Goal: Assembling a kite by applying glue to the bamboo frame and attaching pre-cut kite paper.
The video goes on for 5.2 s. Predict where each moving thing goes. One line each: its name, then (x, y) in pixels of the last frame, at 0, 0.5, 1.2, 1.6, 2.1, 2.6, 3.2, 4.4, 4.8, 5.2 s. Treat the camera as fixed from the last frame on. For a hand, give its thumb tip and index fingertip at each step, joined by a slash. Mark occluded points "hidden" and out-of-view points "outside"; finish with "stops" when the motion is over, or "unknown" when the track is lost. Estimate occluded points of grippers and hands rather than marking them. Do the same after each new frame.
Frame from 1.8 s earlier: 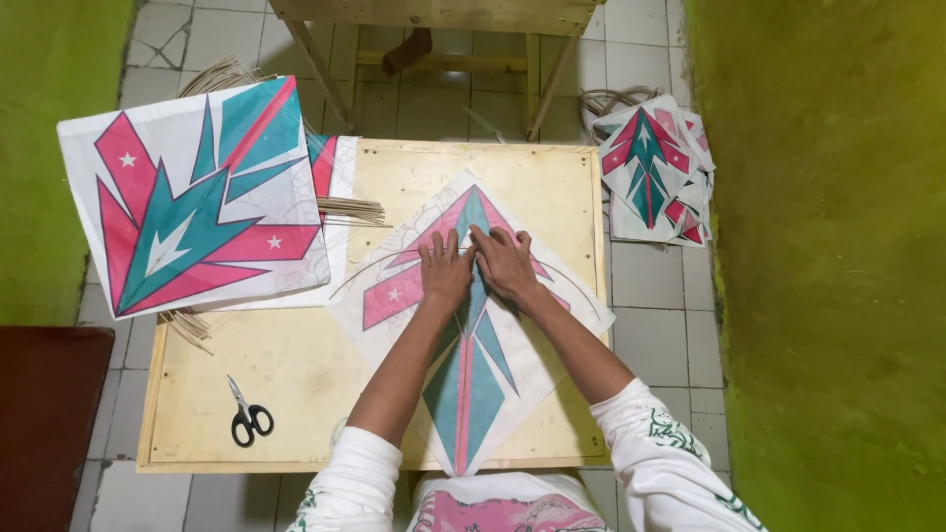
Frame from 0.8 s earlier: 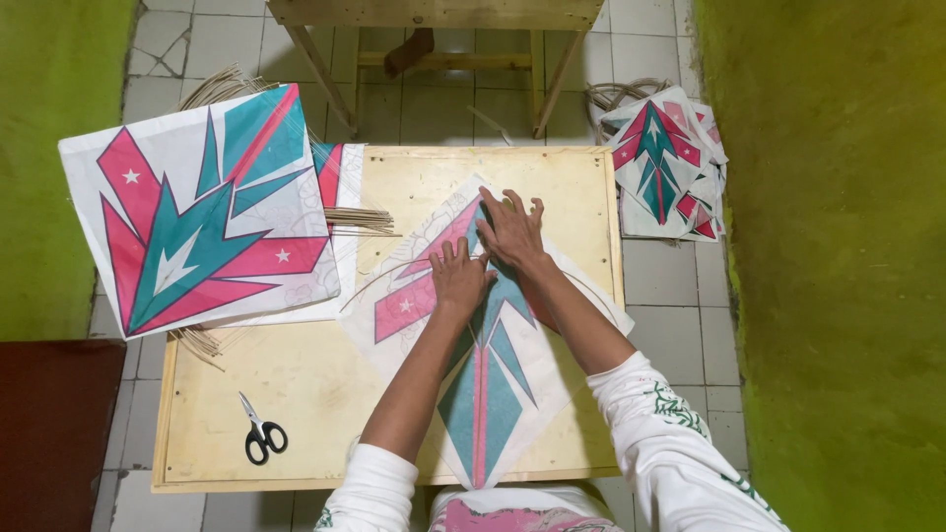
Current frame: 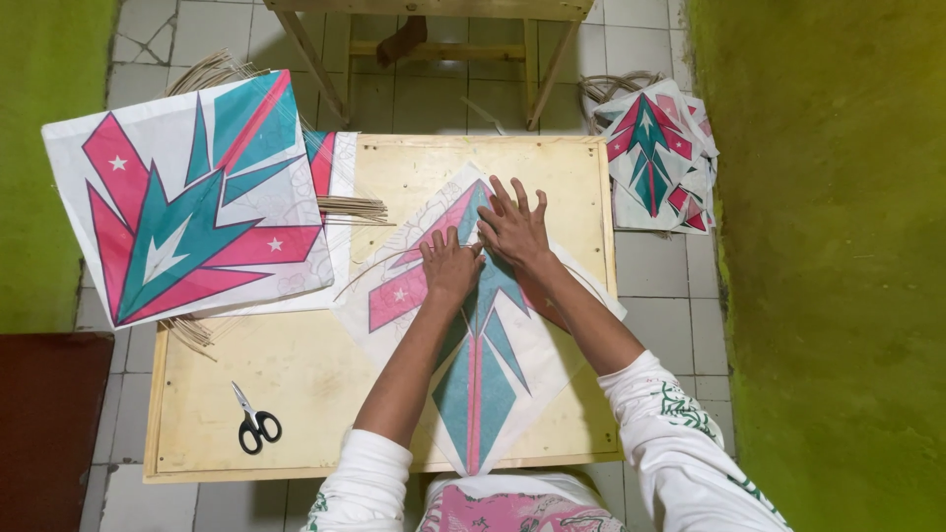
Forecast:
left hand: (485, 258)/(481, 250) (483, 249)/(478, 255) (481, 260)/(477, 251) (480, 259)/(468, 253) (483, 263)/(478, 249) (485, 239)/(482, 234) (482, 242)/(483, 229) (488, 236)/(489, 193) (488, 242)/(486, 191) (483, 214)/(483, 185)
right hand: (478, 221)/(481, 211) (491, 280)/(495, 244) (489, 303)/(485, 261) (481, 298)/(492, 261) (480, 300)/(492, 262) (480, 300)/(490, 265) (481, 298)/(489, 264) (480, 296)/(481, 265) stops

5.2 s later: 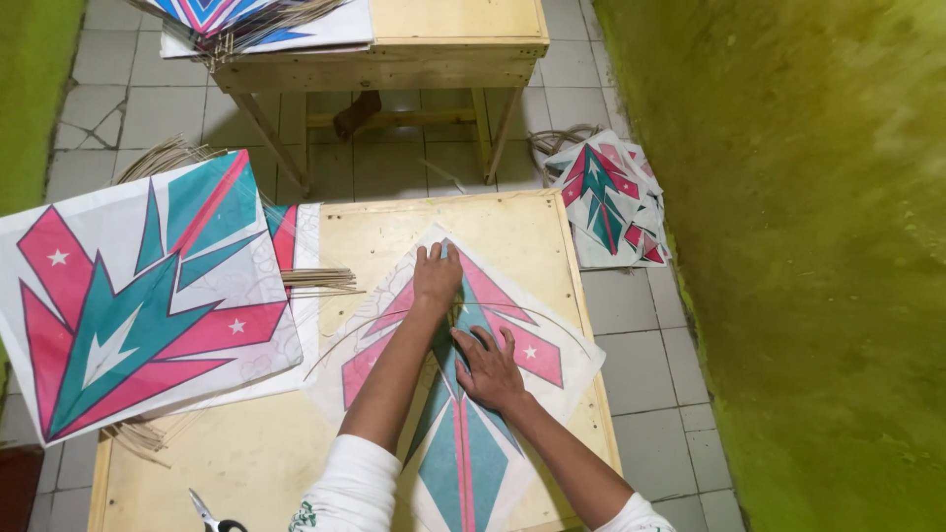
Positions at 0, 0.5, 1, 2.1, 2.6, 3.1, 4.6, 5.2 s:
left hand: (452, 274)/(450, 245) (444, 271)/(455, 241) (442, 286)/(463, 247) (450, 288)/(449, 265) (454, 289)/(448, 264) (456, 290)/(448, 262) (439, 296)/(444, 259) (434, 290)/(443, 243)

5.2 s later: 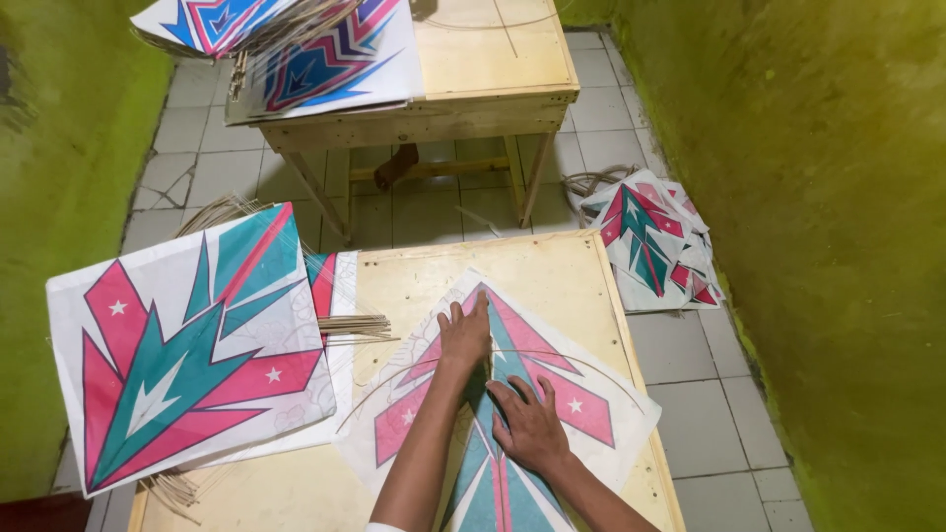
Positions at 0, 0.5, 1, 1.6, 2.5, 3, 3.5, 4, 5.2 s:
left hand: (471, 338)/(480, 289) (489, 351)/(483, 284) (474, 345)/(480, 296) (482, 358)/(486, 316) (493, 377)/(488, 333) (486, 373)/(489, 336) (489, 377)/(491, 340) (489, 375)/(491, 331) (487, 385)/(489, 347)
right hand: (494, 417)/(489, 385) (496, 415)/(490, 385) (494, 416)/(490, 387) (496, 416)/(494, 386) (494, 416)/(493, 390) (501, 420)/(498, 401) (500, 425)/(500, 404) (497, 429)/(500, 413) (497, 441)/(502, 412)

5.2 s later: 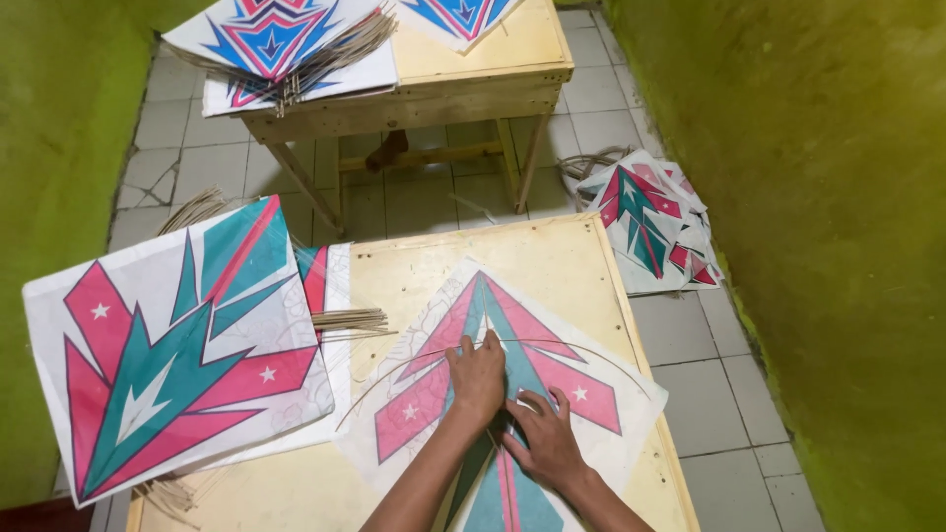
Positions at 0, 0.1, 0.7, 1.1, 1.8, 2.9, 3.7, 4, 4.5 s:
left hand: (489, 376)/(489, 337) (488, 381)/(487, 335) (490, 383)/(495, 373) (490, 387)/(495, 382) (489, 415)/(493, 363) (499, 427)/(499, 391) (506, 452)/(499, 418) (502, 458)/(498, 425) (496, 458)/(499, 454)
right hand: (501, 434)/(504, 404) (500, 437)/(506, 404) (508, 441)/(505, 427) (512, 442)/(508, 431) (507, 458)/(502, 441) (513, 478)/(512, 460) (512, 488)/(510, 460) (502, 500)/(513, 452) (509, 518)/(509, 486)

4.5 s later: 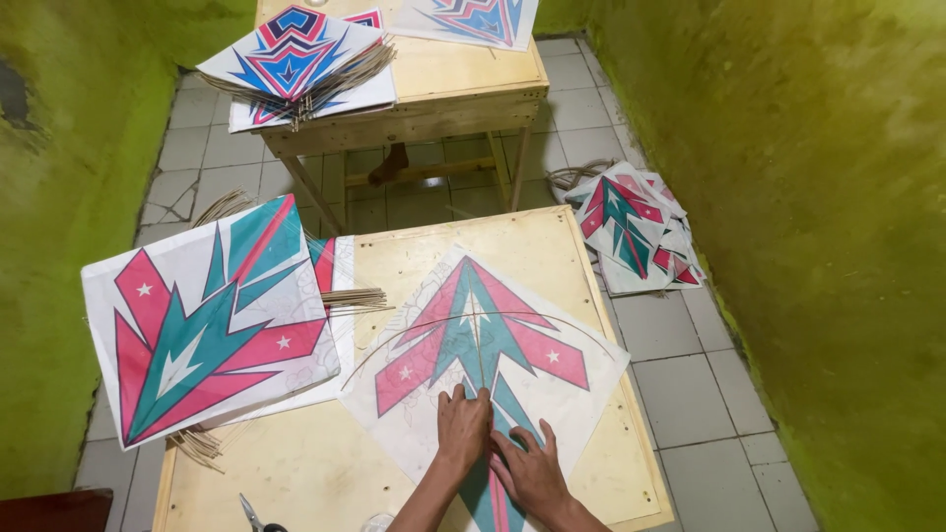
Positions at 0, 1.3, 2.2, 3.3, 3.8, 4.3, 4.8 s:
left hand: (480, 412)/(482, 408) (495, 446)/(492, 406) (494, 465)/(487, 422) (487, 469)/(461, 407) (488, 469)/(460, 408) (490, 472)/(466, 414) (492, 469)/(484, 447)
right hand: (491, 460)/(491, 432) (497, 488)/(498, 447) (492, 507)/(494, 493) (488, 517)/(519, 444) (488, 501)/(514, 441) (515, 489)/(547, 437) (526, 459)/(531, 439)

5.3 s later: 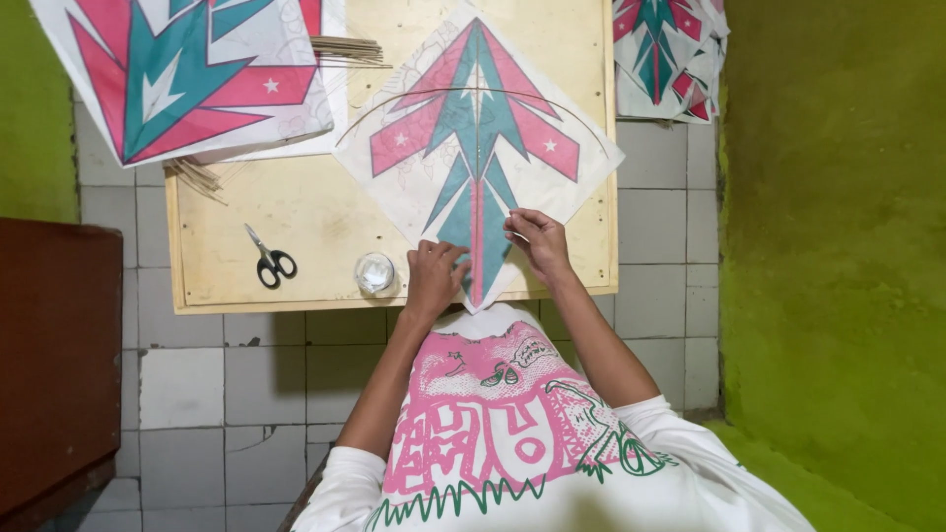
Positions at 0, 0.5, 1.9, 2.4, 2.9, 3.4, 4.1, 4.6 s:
left hand: (470, 263)/(466, 256) (482, 301)/(475, 298) (509, 296)/(481, 276) (510, 295)/(480, 276) (511, 293)/(480, 277) (513, 290)/(481, 276) stops
right hand: (514, 216)/(513, 211) (486, 254)/(471, 242) (511, 224)/(477, 222) (506, 219)/(475, 214) (517, 210)/(477, 210) (515, 168)/(477, 162) (509, 133)/(475, 126) (515, 109)/(478, 93)

